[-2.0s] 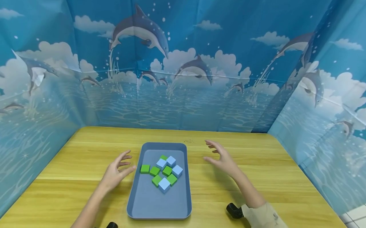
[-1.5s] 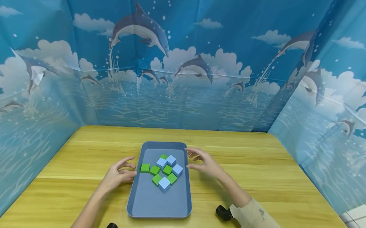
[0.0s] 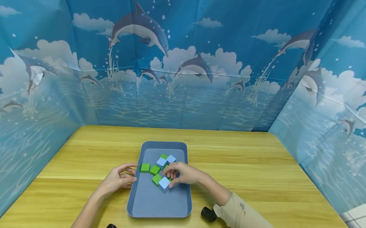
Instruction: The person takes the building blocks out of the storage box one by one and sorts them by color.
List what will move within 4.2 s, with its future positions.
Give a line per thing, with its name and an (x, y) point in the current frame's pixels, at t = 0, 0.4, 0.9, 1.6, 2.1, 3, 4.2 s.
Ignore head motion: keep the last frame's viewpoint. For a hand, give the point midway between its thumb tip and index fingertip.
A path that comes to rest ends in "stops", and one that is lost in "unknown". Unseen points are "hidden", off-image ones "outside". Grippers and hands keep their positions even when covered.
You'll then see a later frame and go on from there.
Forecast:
light blue cube block: (164, 184) (164, 184) (164, 185) (171, 172) (190, 156) (200, 156) (201, 155)
right hand: (171, 181) (170, 183) (171, 184) (179, 171) (198, 156) (207, 156) (207, 153)

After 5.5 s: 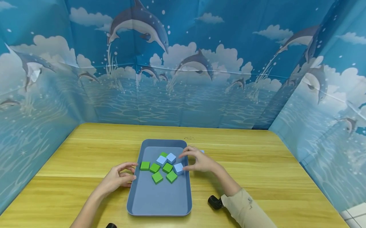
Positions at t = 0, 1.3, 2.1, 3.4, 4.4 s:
light blue cube block: (178, 169) (179, 169) (182, 159) (213, 153) (210, 155)
right hand: (186, 164) (184, 169) (188, 160) (219, 153) (215, 155)

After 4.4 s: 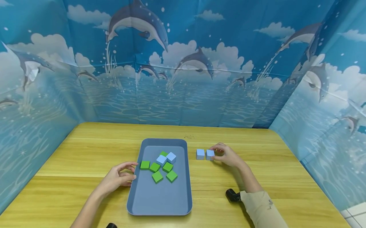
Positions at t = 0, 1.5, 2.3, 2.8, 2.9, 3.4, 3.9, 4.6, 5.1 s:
light blue cube block: (171, 157) (171, 157) (171, 157) (171, 157) (171, 157) (171, 157) (172, 157) (180, 149) (193, 145)
right hand: (216, 154) (188, 149) (180, 154) (177, 156) (177, 157) (177, 157) (178, 157) (186, 149) (200, 145)

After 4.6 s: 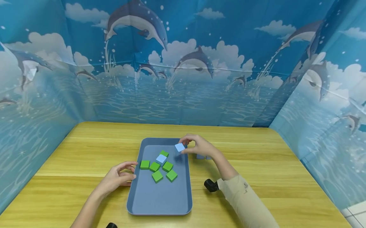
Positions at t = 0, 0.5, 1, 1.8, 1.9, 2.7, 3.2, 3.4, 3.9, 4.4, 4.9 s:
light blue cube block: (180, 149) (193, 144) (205, 146) (220, 151) (220, 151) (220, 154) stops
right hand: (186, 148) (200, 144) (213, 146) (228, 150) (227, 151) (227, 154) (227, 154) (227, 154) (218, 145) (195, 144) (178, 150)

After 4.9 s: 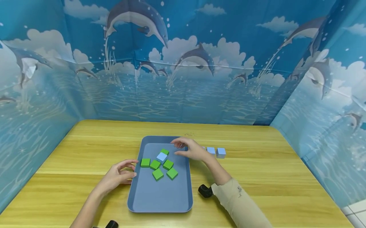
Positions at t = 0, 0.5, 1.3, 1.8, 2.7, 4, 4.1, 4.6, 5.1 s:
light blue cube block: (162, 158) (162, 158) (162, 158) (162, 158) (168, 155) (213, 145) (216, 145) (230, 147) (232, 151)
right hand: (179, 148) (171, 153) (168, 156) (168, 158) (174, 154) (220, 145) (224, 145) (238, 147) (239, 152)

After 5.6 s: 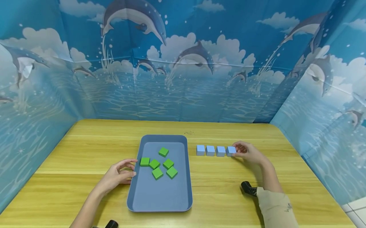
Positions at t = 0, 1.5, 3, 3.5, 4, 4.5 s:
right hand: (238, 151) (219, 145) (180, 164) (178, 170) (179, 172) (179, 174)

